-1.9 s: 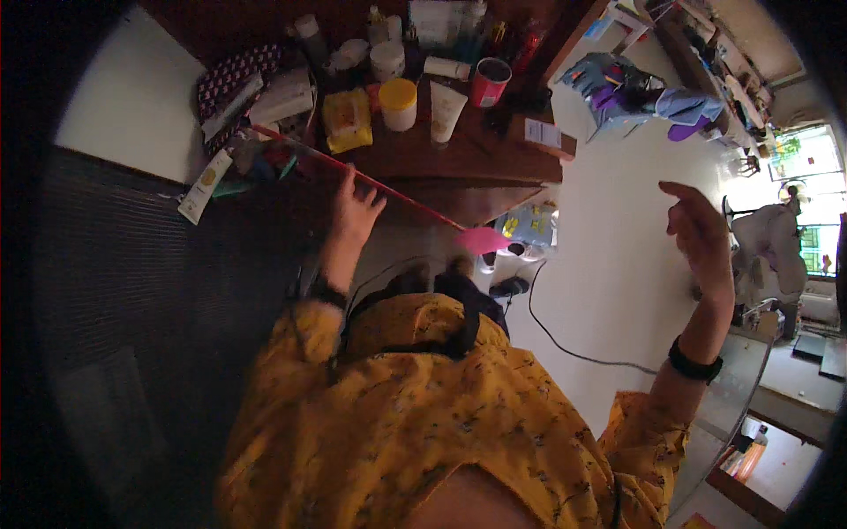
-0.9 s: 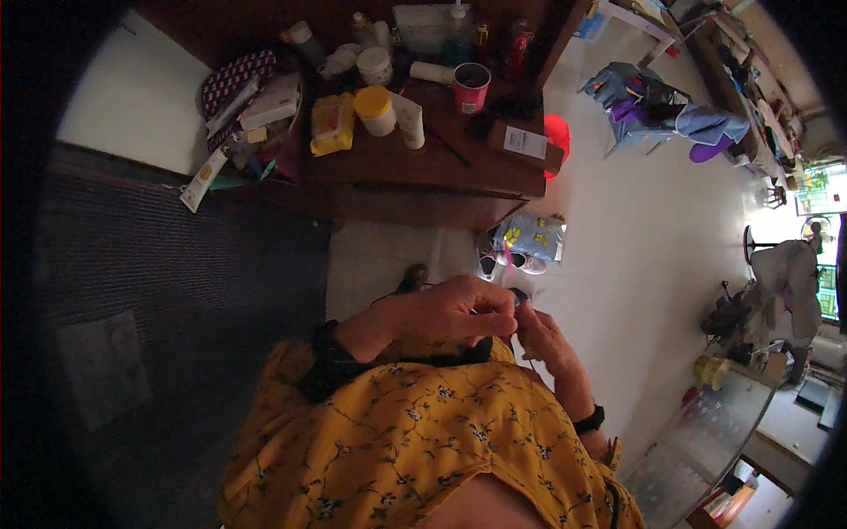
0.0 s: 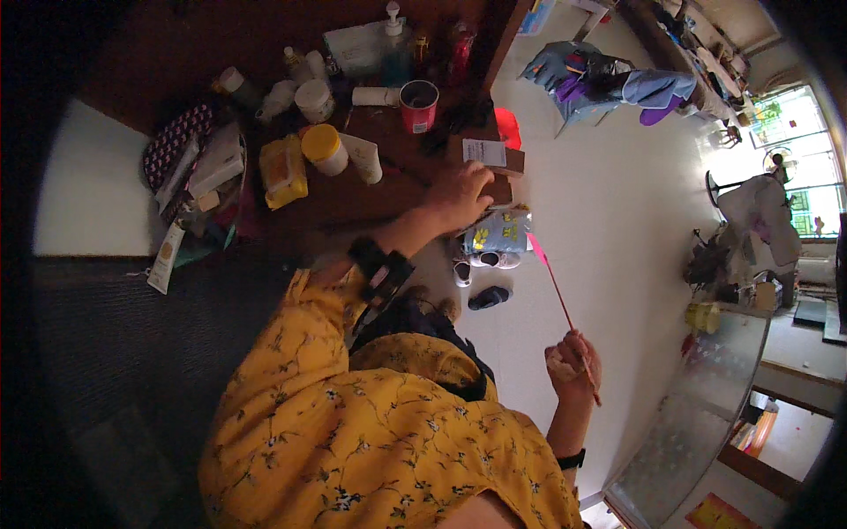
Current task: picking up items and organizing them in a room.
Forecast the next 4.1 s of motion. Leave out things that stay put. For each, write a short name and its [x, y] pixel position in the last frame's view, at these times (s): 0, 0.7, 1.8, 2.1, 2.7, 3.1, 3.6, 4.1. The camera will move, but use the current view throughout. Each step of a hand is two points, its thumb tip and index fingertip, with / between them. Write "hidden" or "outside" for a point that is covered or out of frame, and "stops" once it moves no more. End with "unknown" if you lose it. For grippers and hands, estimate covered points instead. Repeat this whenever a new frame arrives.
pink fly swatter with red handle: [561, 304] [585, 341] [603, 348] [635, 368] [695, 357] [709, 283] [730, 163] [723, 103]
crumpled beige wipe: [559, 362] [576, 389] [555, 406] [584, 412] [647, 375] [675, 354] hidden hidden
small brown box with white label: [486, 155] [495, 157] [455, 154] stops
left hand: [496, 203]/[496, 184] [489, 173]/[494, 137] [457, 215]/[460, 183] [486, 255]/[488, 226] [618, 300]/[617, 277] [653, 265]/[646, 245] [679, 180]/[667, 162] [701, 188]/[684, 173]
right hand: [586, 338]/[584, 346] [602, 366]/[597, 366] [592, 387]/[584, 375] [614, 396]/[606, 391] [658, 392]/[659, 386] [685, 334]/[683, 328] [718, 221]/[713, 213] [726, 187]/[721, 180]

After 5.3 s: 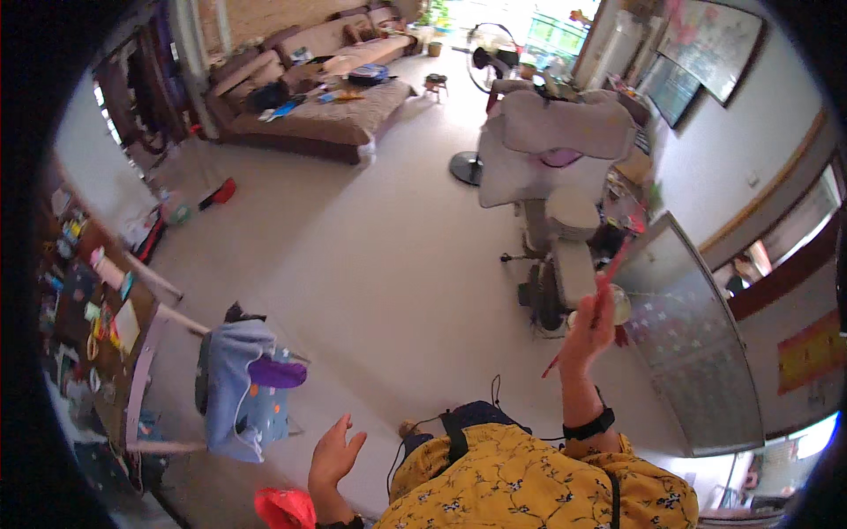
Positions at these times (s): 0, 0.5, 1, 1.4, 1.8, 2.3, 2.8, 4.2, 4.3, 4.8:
pink fly swatter with red handle: [613, 267] [728, 215] [689, 214] [655, 246] [648, 267] [643, 271] [702, 254] [609, 215] [612, 206] [609, 213]
left hand: [361, 434]/[344, 417] [423, 333]/[405, 316] [483, 262]/[470, 251] [497, 230]/[490, 220] unknown
right hand: [587, 297]/[602, 278] [674, 247]/[684, 242] [652, 261]/[660, 258] [624, 299]/[629, 298] [617, 314]/[622, 314] [619, 316]/[619, 317] [646, 300]/[651, 297] [606, 242]/[605, 248] [608, 237]/[607, 245] [607, 232]/[605, 241]

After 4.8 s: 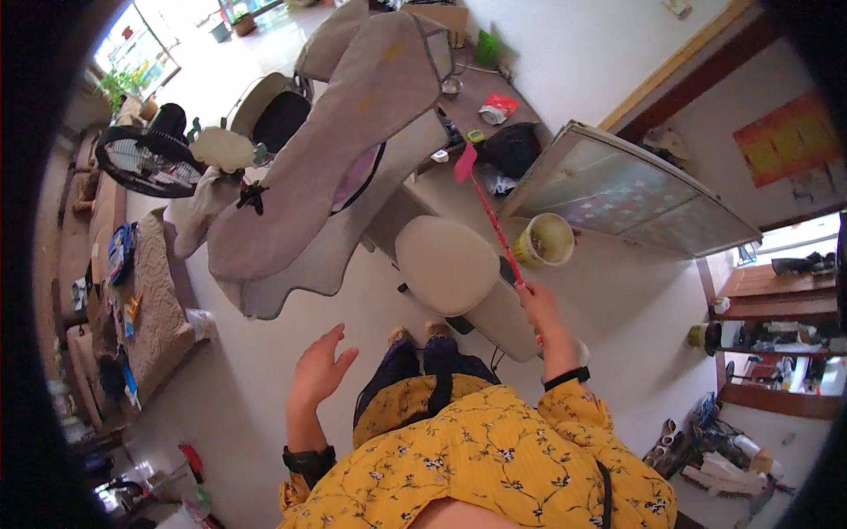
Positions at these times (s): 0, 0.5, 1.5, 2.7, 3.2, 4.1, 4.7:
pink fly swatter with red handle: [498, 231] [591, 172] [194, 160] [77, 327] [61, 251] [94, 134] [147, 54]
left hand: [355, 354]/[341, 329] [364, 340]/[352, 311] [287, 425]/[277, 408] [97, 304]/[101, 292] [76, 248]/[80, 248] [112, 130]/[115, 131] [163, 54]/[163, 54]
right hand: [519, 284]/[522, 292] [553, 311]/[550, 306] [298, 358]/[297, 355] [129, 299]/[128, 292] [103, 258]/[105, 250] [133, 146]/[138, 143] [166, 64]/[172, 60]

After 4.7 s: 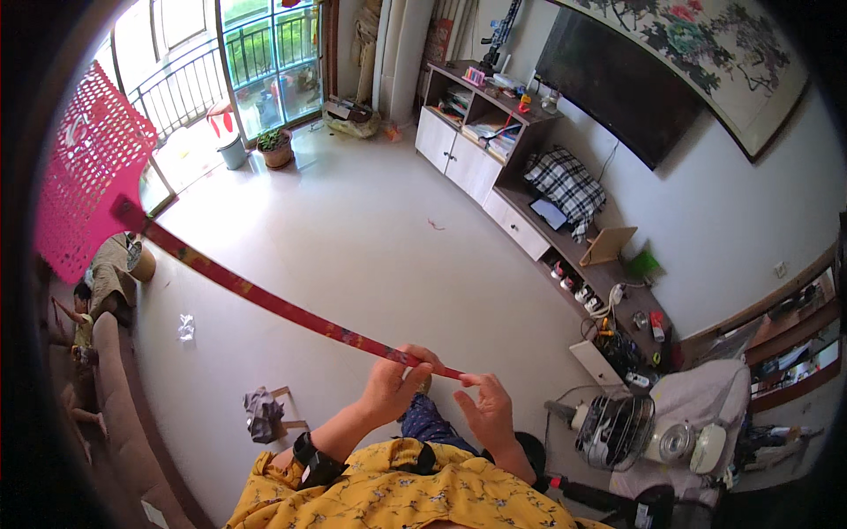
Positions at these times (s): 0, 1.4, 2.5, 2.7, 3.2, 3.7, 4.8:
pink fly swatter with red handle: [251, 294] [489, 53] [493, 8] [503, 11] [518, 23] [521, 27] [532, 31]
left hand: [424, 364]/[429, 365] [443, 95]/[436, 98] [407, 64]/[409, 67] [411, 64]/[412, 66] [422, 63]/[423, 66] stops
right hand: [453, 396]/[461, 379] [448, 74]/[446, 78] [488, 19]/[491, 23] [499, 20]/[504, 25] [513, 32]/[518, 37] [516, 38]/[522, 43] [522, 44]/[527, 49]

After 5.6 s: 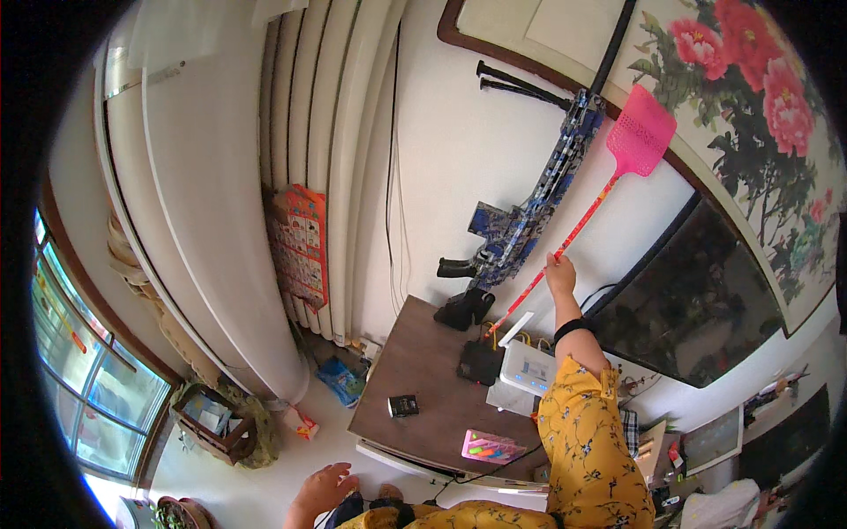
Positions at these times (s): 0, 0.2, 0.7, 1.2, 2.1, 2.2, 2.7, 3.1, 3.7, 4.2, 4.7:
pink fly swatter with red handle: [582, 222] [575, 223] [558, 250] [585, 265] [646, 312] stops
crumpled beige wipe: hidden hidden [561, 299] [573, 300] [622, 346] [635, 350] [657, 484] outside outside outside outside
left hand: [357, 482]/[347, 471] [349, 484]/[341, 470] [343, 479]/[339, 465] [346, 482]/[342, 467] [358, 484]/[353, 466] [359, 483]/[354, 465] [385, 495]/[385, 479] [387, 510]/[390, 494] outside outside outside
right hand: [547, 256]/[552, 264] [541, 258]/[546, 263] [553, 267]/[570, 266] [567, 269]/[583, 268] [632, 310]/[626, 305] [648, 317]/[639, 306] [680, 457]/[674, 450] [643, 519]/[636, 513] outside outside unknown

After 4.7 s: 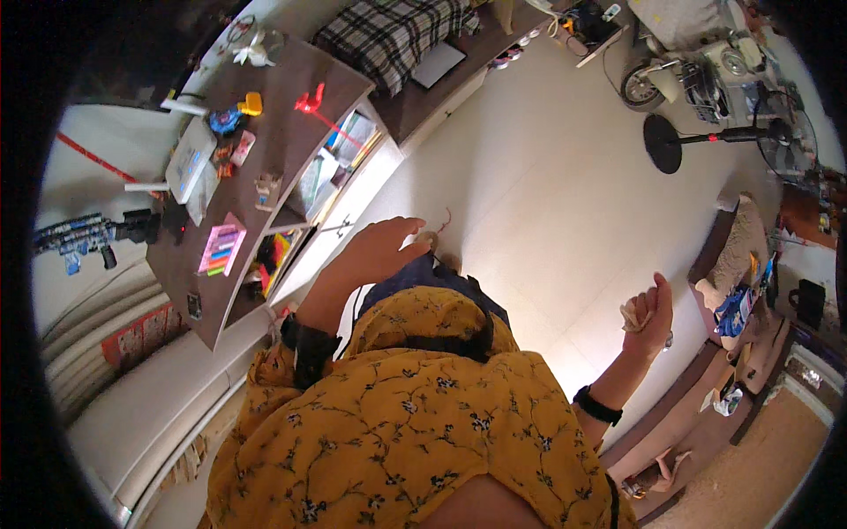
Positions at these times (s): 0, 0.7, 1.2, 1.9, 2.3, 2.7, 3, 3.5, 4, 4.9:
crumpled beige wipe: [635, 315] [726, 313] [762, 282] [780, 295] [815, 269] hidden hidden hidden [822, 166] [789, 78]
left hand: [426, 248]/[421, 227] [607, 229]/[598, 209] [677, 199]/[665, 182] [751, 204]/[748, 196] [770, 228]/[767, 220] [784, 219]/[781, 213] [789, 210]/[786, 204] [787, 187]/[784, 180] [790, 143]/[786, 136] [769, 68]/[763, 63]
right hand: [665, 284]/[655, 278] [758, 311]/[746, 301] [780, 280]/[774, 274] [788, 297]/[785, 292] [820, 272]/[813, 266] [844, 260]/[841, 261] unknown

